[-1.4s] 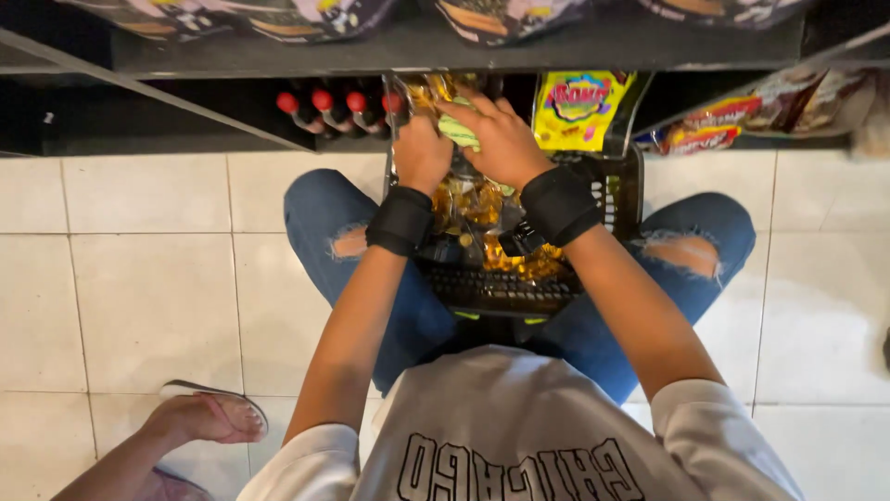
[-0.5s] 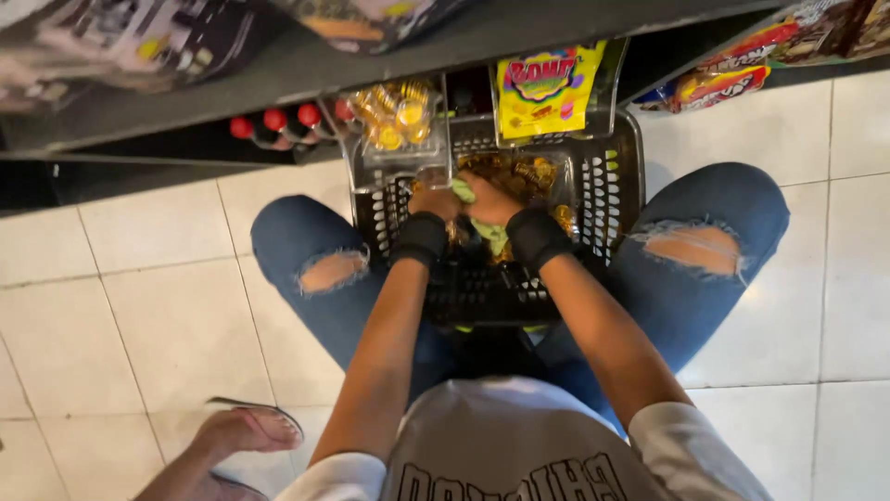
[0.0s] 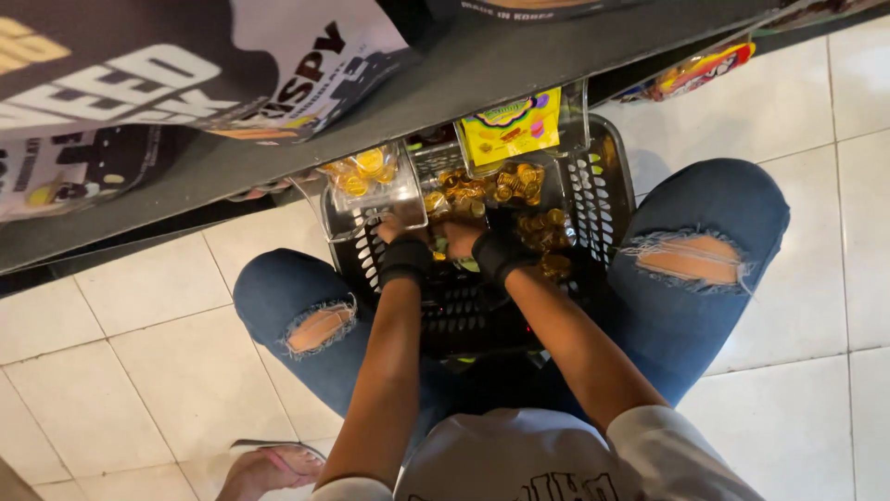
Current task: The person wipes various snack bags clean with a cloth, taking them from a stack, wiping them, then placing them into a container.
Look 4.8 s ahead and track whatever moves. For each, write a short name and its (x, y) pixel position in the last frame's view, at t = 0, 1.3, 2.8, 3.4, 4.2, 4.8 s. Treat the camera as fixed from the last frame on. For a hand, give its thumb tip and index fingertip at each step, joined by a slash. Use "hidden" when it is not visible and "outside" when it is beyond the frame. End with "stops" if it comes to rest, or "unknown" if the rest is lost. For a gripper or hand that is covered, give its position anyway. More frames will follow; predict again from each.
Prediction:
light green cloth: (451, 252) (425, 315) (425, 322) (442, 326) (407, 331) (377, 294)
clear bag of gold coins: hidden (410, 278) (406, 275) (423, 276) (397, 256) (378, 241)
left hand: (434, 209)/(426, 198) (437, 310)/(410, 226) (418, 294)/(406, 243) (408, 254)/(416, 204) (298, 292)/(380, 216) (361, 260)/(377, 201)
right hand: (449, 255)/(431, 236) (421, 321)/(400, 294) (415, 318)/(404, 307) (440, 312)/(436, 275) (399, 336)/(386, 320) (371, 293)/(362, 270)

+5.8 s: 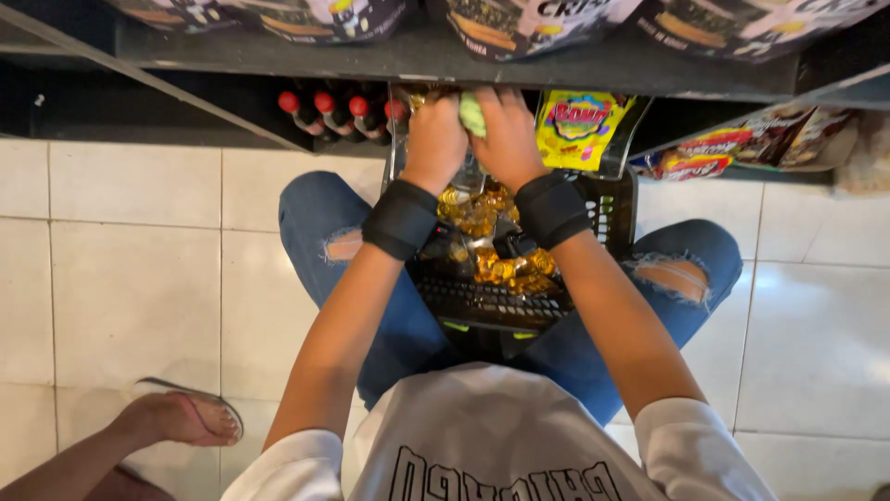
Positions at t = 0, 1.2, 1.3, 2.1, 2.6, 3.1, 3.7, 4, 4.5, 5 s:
light green cloth: (471, 114) (507, 257) (509, 259) (504, 256) (531, 249) (589, 267) (536, 306) (569, 261) (572, 255) (577, 236)
clear bag of gold coins: (432, 106) (450, 140) stops
clear bag of gold coins: hidden hidden hidden (483, 220) (510, 239) (547, 282) (522, 264) (532, 303) (530, 304) (530, 292)
left hand: (455, 117)/(461, 102) (490, 234)/(484, 230) (489, 238)/(480, 229) (474, 221)/(468, 220) (513, 248)/(510, 241) (535, 236)/(525, 235) (503, 230)/(537, 204) (523, 254)/(548, 236) (515, 245)/(548, 227) (508, 241)/(545, 234)
right hand: (472, 130)/(475, 85) (504, 242)/(502, 205) (503, 241)/(502, 210) (500, 251)/(496, 216) (524, 231)/(528, 199) (574, 254)/(597, 230) (522, 303)/(544, 286) (553, 260)/(580, 245) (554, 254)/(579, 238) (551, 243)/(574, 219)

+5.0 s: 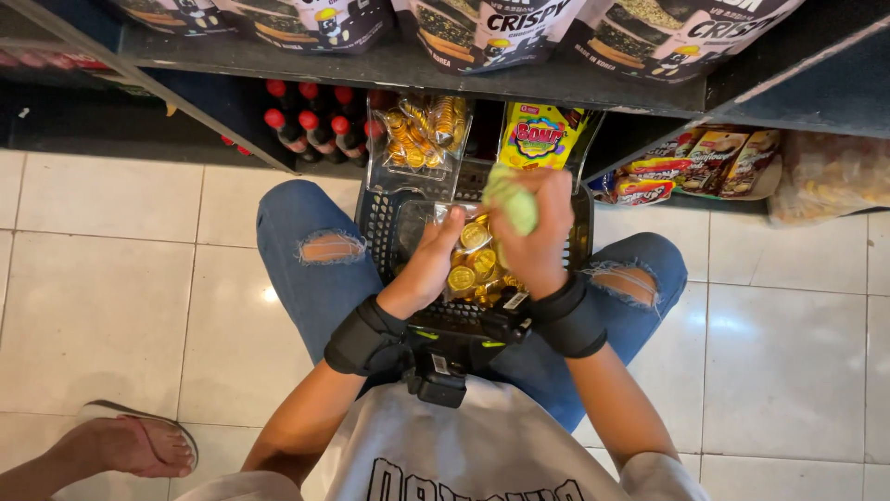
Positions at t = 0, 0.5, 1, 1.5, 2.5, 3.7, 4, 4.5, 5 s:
light green cloth: (512, 203) (501, 236) (501, 242) (472, 244) (433, 190) (436, 160) (484, 234) (483, 280) (472, 272)
clear bag of gold coins: (476, 259) (473, 274) (468, 265) (456, 244) (398, 135) (413, 121) (419, 144) stops
left hand: (455, 209)/(490, 209) (470, 216)/(482, 215) (468, 215)/(505, 229) (447, 202)/(492, 217) (408, 138)/(369, 112) (398, 102)/(398, 103) (449, 188)/(452, 192) (472, 246)/(467, 235) (447, 242)/(442, 241)
right hand: (491, 212)/(508, 187) (489, 226)/(511, 196) (497, 238)/(517, 220) (460, 245)/(482, 227) (419, 170)/(415, 132) (420, 151)/(422, 112) (464, 224)/(454, 188) (471, 256)/(472, 239) (465, 258)/(470, 235)

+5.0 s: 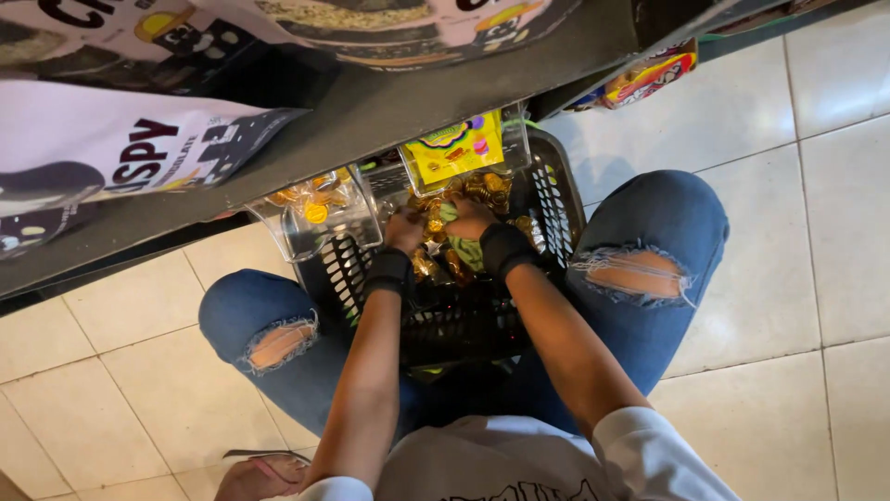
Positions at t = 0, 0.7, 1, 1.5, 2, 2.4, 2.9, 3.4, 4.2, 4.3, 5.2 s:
light green cloth: (460, 239) (460, 247) (456, 281) (362, 335) (331, 347) (314, 324) (343, 282) (341, 317) (378, 335) (364, 344) (337, 326)
clear bag of gold coins: (431, 230) (431, 248) (421, 284) (346, 294) (323, 284) (320, 311) (333, 298) (323, 279) (348, 296) (343, 289) (329, 269)
left hand: (426, 215)/(422, 212) (427, 264)/(408, 258) (434, 305)/(407, 245) (368, 297)/(387, 250) (329, 289)/(369, 248) (281, 290)/(362, 237) (295, 295)/(357, 231) (291, 290)/(362, 232) (298, 255)/(357, 229) (307, 258)/(372, 225) (304, 260)/(366, 221)
right hand: (445, 229)/(445, 199) (453, 248)/(459, 237) (428, 272)/(421, 254) (363, 343)/(359, 324) (345, 336)/(310, 330) (322, 318)/(285, 306) (338, 278)/(310, 255) (348, 312)/(308, 301) (363, 320)/(350, 290) (357, 333)/(341, 308) (329, 317)/(306, 310)

